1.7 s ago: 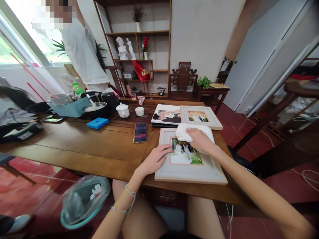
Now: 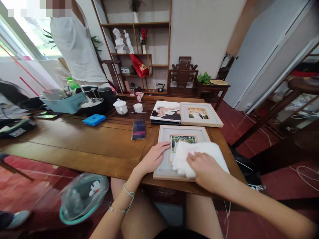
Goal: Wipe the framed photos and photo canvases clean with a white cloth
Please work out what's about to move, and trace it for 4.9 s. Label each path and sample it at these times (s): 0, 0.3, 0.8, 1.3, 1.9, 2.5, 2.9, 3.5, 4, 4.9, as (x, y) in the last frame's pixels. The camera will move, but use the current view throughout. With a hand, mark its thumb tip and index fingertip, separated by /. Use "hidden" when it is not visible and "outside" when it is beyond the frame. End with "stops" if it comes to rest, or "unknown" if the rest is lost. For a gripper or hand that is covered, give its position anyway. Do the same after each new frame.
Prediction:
white cloth: (198, 159) (191, 159) (196, 149) (199, 170) (196, 153) (199, 133) (178, 131) (202, 171) (201, 132) (200, 132)
right hand: (199, 172)/(189, 163) (195, 174)/(182, 159) (192, 159)/(186, 150) (201, 187)/(190, 179) (194, 164)/(189, 155) (202, 142)/(190, 134) (183, 141)/(170, 138) (206, 188)/(194, 179) (200, 141)/(192, 129) (199, 141)/(191, 131)

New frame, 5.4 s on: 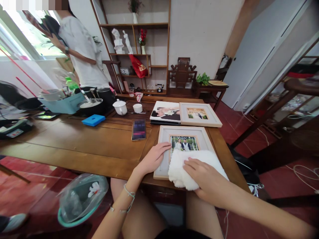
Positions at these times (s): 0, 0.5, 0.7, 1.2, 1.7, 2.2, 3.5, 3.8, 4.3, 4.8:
white cloth: (194, 168) (198, 137) (187, 161) (203, 158) (175, 133) (202, 141) (193, 168) (206, 134) (187, 174) (197, 133)
right hand: (200, 187)/(183, 172) (193, 145)/(188, 139) (182, 175)/(178, 167) (206, 169)/(196, 164) (179, 142)/(167, 136) (207, 153)/(192, 144) (209, 181)/(189, 176) (209, 143)/(200, 138) (192, 195)/(182, 185) (196, 141)/(188, 133)

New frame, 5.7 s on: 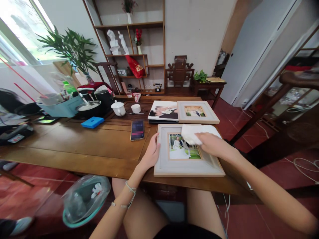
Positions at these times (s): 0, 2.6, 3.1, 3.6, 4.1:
white cloth: (200, 135) (207, 156) stops
framed garden wedding photo: (184, 147) (196, 97) (197, 101) (202, 100) (197, 107)
left hand: (160, 143)/(159, 133) (182, 91)/(179, 91) (183, 98)/(180, 97) (184, 99)/(181, 98) (182, 106)/(179, 105)
right hand: (206, 143)/(196, 140) (213, 100)/(214, 101) (213, 103)/(216, 103) (219, 103)/(221, 102) (213, 110)/(216, 111)

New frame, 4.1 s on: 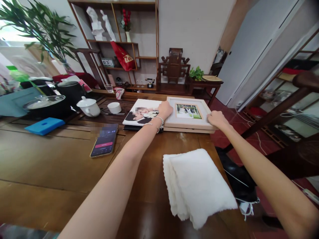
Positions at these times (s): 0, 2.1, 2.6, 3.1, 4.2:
white cloth: (197, 184) (195, 179) (252, 156) (200, 152) (198, 153)
white wedding portrait canvas: (144, 113) (130, 98) (130, 157) (161, 171) (166, 169)
left hand: (170, 108)/(167, 106) (104, 102)/(102, 99) (89, 138)/(102, 135) (134, 145)/(137, 146) (141, 148)/(139, 139)
right hand: (207, 116)/(210, 116) (191, 215)/(185, 181) (260, 170)/(257, 156) (210, 148)/(214, 145) (205, 151)/(200, 144)

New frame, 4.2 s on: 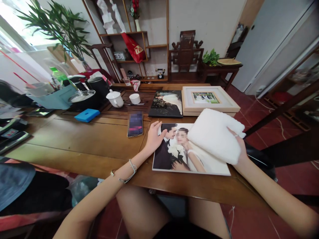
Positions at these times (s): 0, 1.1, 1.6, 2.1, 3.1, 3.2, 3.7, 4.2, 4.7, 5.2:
left hand: (166, 130)/(163, 123) (173, 155)/(168, 136) (173, 154)/(170, 136) (174, 156)/(171, 135) (171, 153)/(169, 133) (172, 153)/(169, 134) (174, 155)/(171, 136) stops

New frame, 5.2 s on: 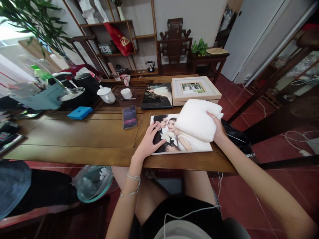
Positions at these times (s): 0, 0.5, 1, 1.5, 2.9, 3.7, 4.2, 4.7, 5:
white cloth: (199, 119) (198, 119) (197, 118) (197, 119) (193, 133) (181, 152) (173, 151) (193, 118) (170, 120)

